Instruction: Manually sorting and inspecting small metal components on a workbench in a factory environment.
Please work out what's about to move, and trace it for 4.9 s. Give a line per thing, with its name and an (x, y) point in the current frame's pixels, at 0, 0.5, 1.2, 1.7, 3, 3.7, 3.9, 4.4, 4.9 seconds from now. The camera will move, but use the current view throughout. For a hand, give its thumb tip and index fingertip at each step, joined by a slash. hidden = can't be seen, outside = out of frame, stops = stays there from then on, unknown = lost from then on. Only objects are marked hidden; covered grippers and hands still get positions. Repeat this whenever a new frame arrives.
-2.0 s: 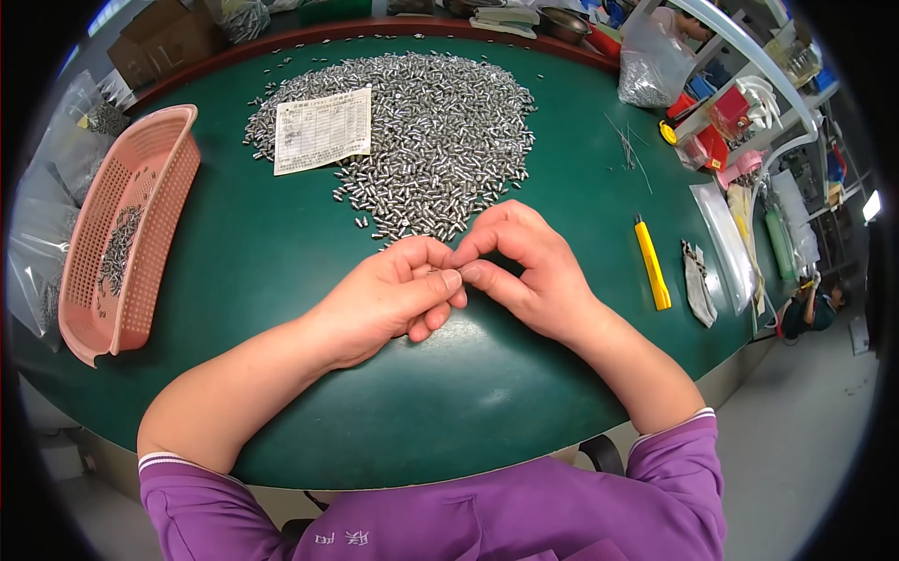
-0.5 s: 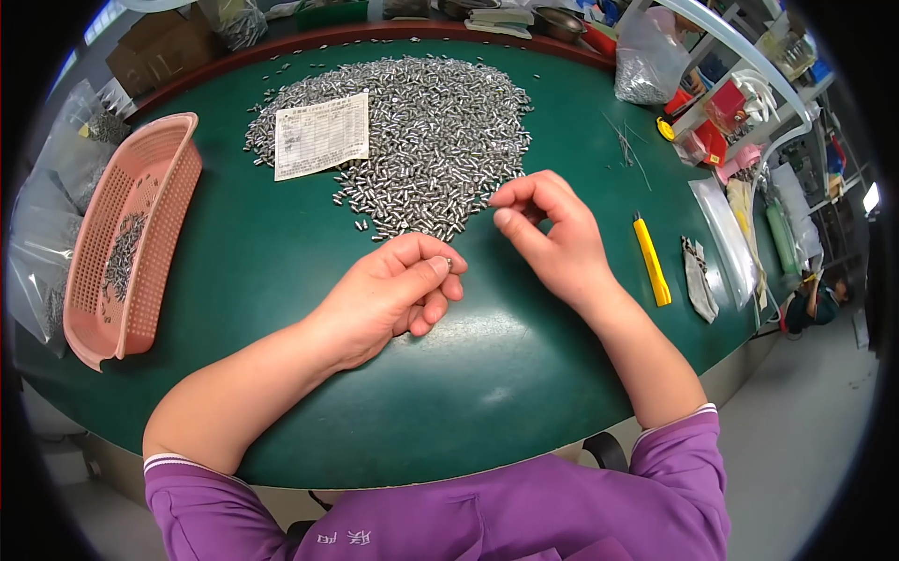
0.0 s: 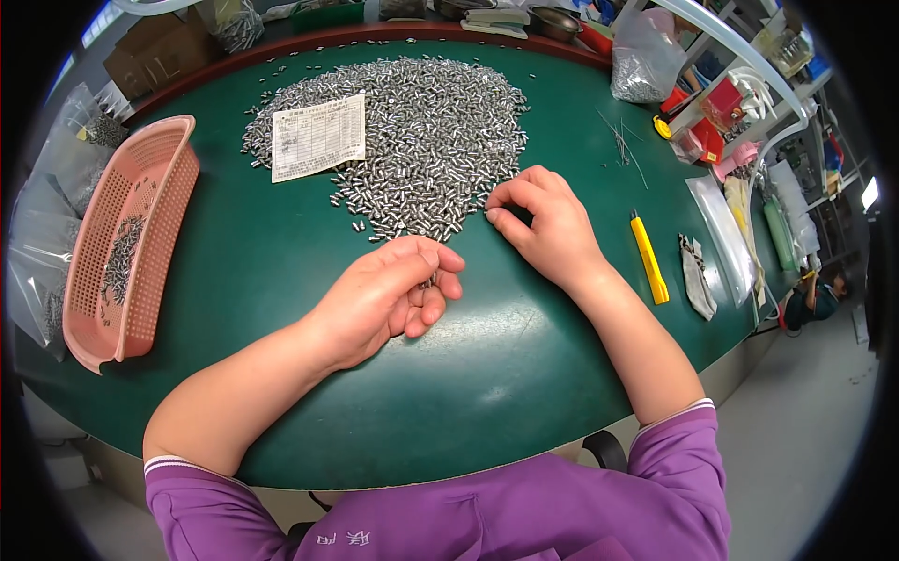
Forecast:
handful of small metal cylinders: (428, 282) (419, 268) (426, 284) (427, 284) (423, 265) (427, 281) (427, 287) (424, 263) (420, 296)
small metal cylinder: (486, 210) (452, 267) hidden hidden hidden hidden hidden hidden hidden
small metal cylinder: hidden hidden hidden (477, 225) (451, 264) hidden hidden hidden hidden
small metal cylinder: hidden hidden hidden hidden hidden (464, 230) (470, 233) (452, 264) (446, 262)
left hand: (431, 253)/(456, 264) (446, 264)/(455, 265) (430, 246)/(450, 263) (436, 254)/(453, 262) (447, 263)/(455, 263) (430, 248)/(450, 261) (437, 256)/(452, 266) (449, 263)/(456, 260) (440, 257)/(452, 265)
right hand: (500, 216)/(501, 204) (463, 266)/(462, 254) (496, 226)/(487, 210) (489, 228)/(492, 220) (459, 263)/(459, 250) (480, 233)/(483, 222) (484, 236)/(491, 229) (460, 266)/(455, 254) (478, 241)/(481, 229)

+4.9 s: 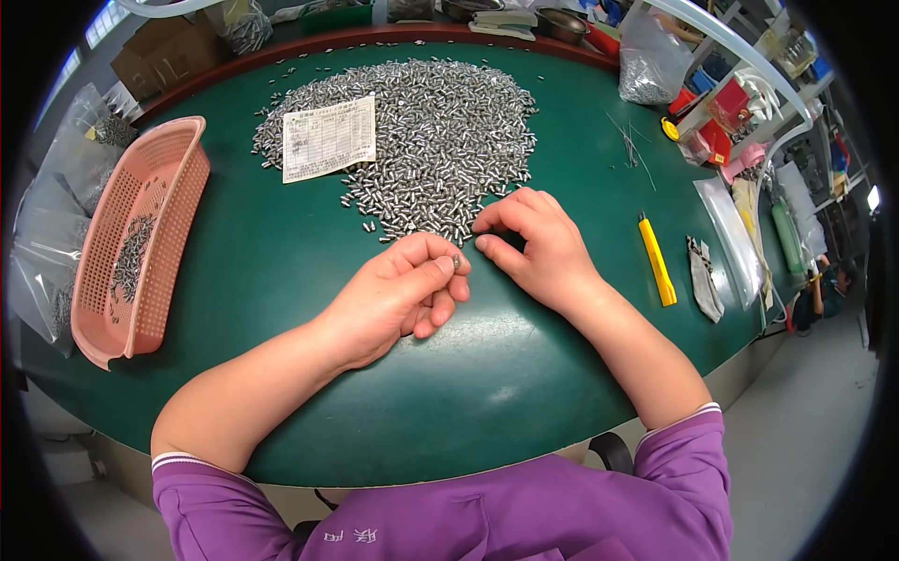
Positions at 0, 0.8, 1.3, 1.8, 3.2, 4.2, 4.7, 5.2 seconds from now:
handful of small metal cylinders: (430, 296) (432, 285) (429, 285) (433, 264) (432, 290) (431, 281) (431, 276) (436, 286)
left hand: (450, 258)/(462, 265) (443, 255)/(457, 258) (441, 255)/(448, 253) (454, 263)/(462, 256) (450, 255)/(461, 261) (451, 254)/(462, 268) (435, 239)/(457, 263) (449, 253)/(460, 259)
right hand: (488, 242)/(491, 230) (480, 250)/(483, 236) (477, 257)/(477, 246) (468, 260)/(465, 250) (485, 235)/(476, 220) (475, 261)/(475, 246) (497, 223)/(495, 208) (489, 232)/(494, 224)

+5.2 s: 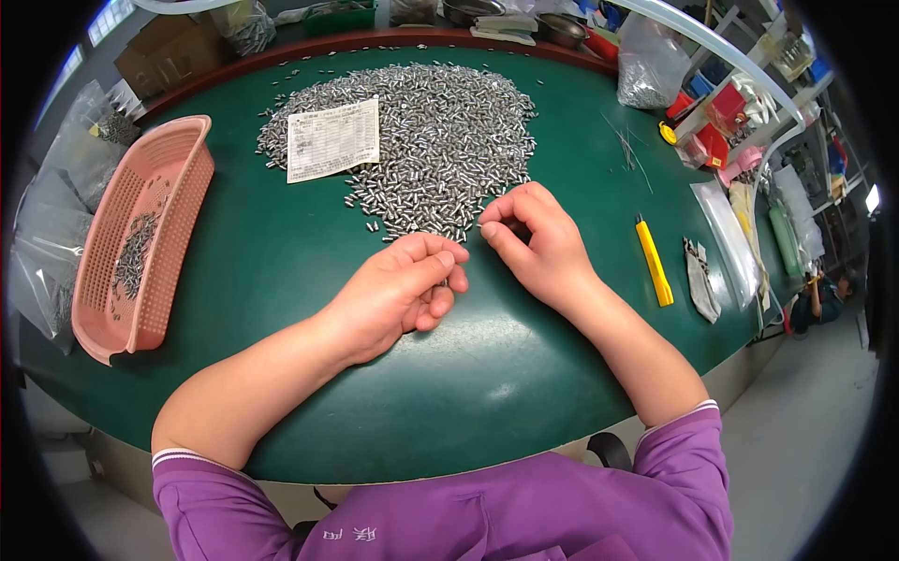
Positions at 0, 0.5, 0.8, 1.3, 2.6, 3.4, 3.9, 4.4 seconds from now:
handful of small metal cylinders: (438, 285) hidden hidden hidden (435, 279) (432, 264) (436, 278) (429, 263)
small metal cylinder: (479, 226) (462, 257) (461, 262) (458, 254) hidden hidden hidden hidden
small metal cylinder: hidden hidden hidden hidden (460, 298) (467, 262) (448, 260) hidden
right hand: (490, 233)/(495, 224) (476, 257)/(466, 241) (477, 264)/(470, 250) (484, 254)/(479, 239) (492, 307)/(481, 287) (478, 260)/(470, 248) (486, 249)/(482, 234) (472, 258)/(463, 246)

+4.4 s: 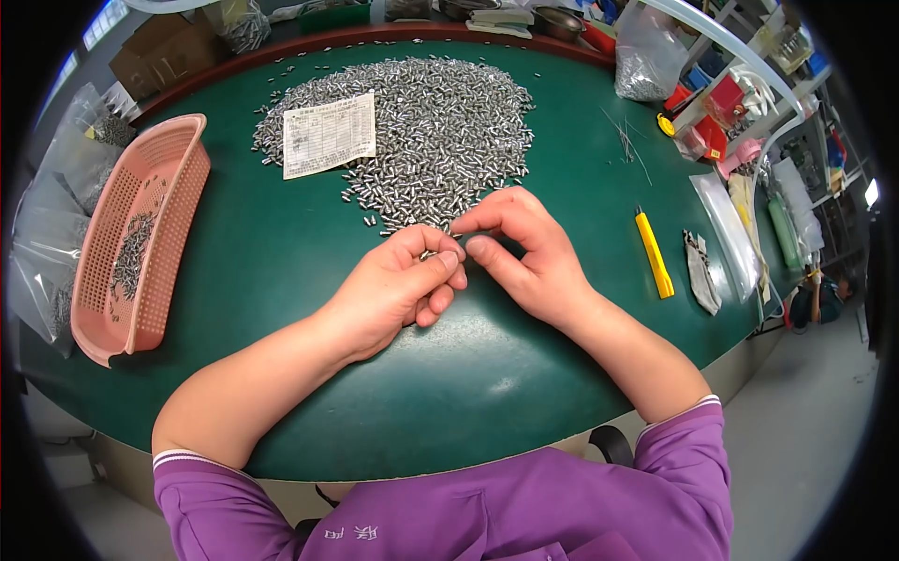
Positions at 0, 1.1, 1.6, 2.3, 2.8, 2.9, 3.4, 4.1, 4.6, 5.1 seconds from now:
handful of small metal cylinders: (427, 257) (438, 279) (428, 268) (435, 277) (425, 261) (417, 256) (418, 250) (426, 273) (431, 287) (429, 283)
small metal cylinder: hidden hidden hidden hidden hidden hidden hidden hidden (467, 249) (448, 246)
left hand: (453, 253)/(459, 254) (450, 246)/(460, 253) (431, 232)/(455, 247) (446, 240)/(457, 254) (425, 229)/(444, 241) (416, 225)/(431, 235) (443, 240)/(446, 242) (431, 234)/(452, 249) (451, 242)/(459, 251) (445, 238)/(459, 257)
right hand: (471, 251)/(462, 239) (481, 237)/(469, 223) (476, 245)/(473, 232) (477, 246)/(468, 232) (475, 250)/(473, 235) (473, 252)/(470, 235) (476, 245)/(474, 236) (468, 262)/(461, 247) (473, 253)/(482, 239) (484, 231)/(475, 213)

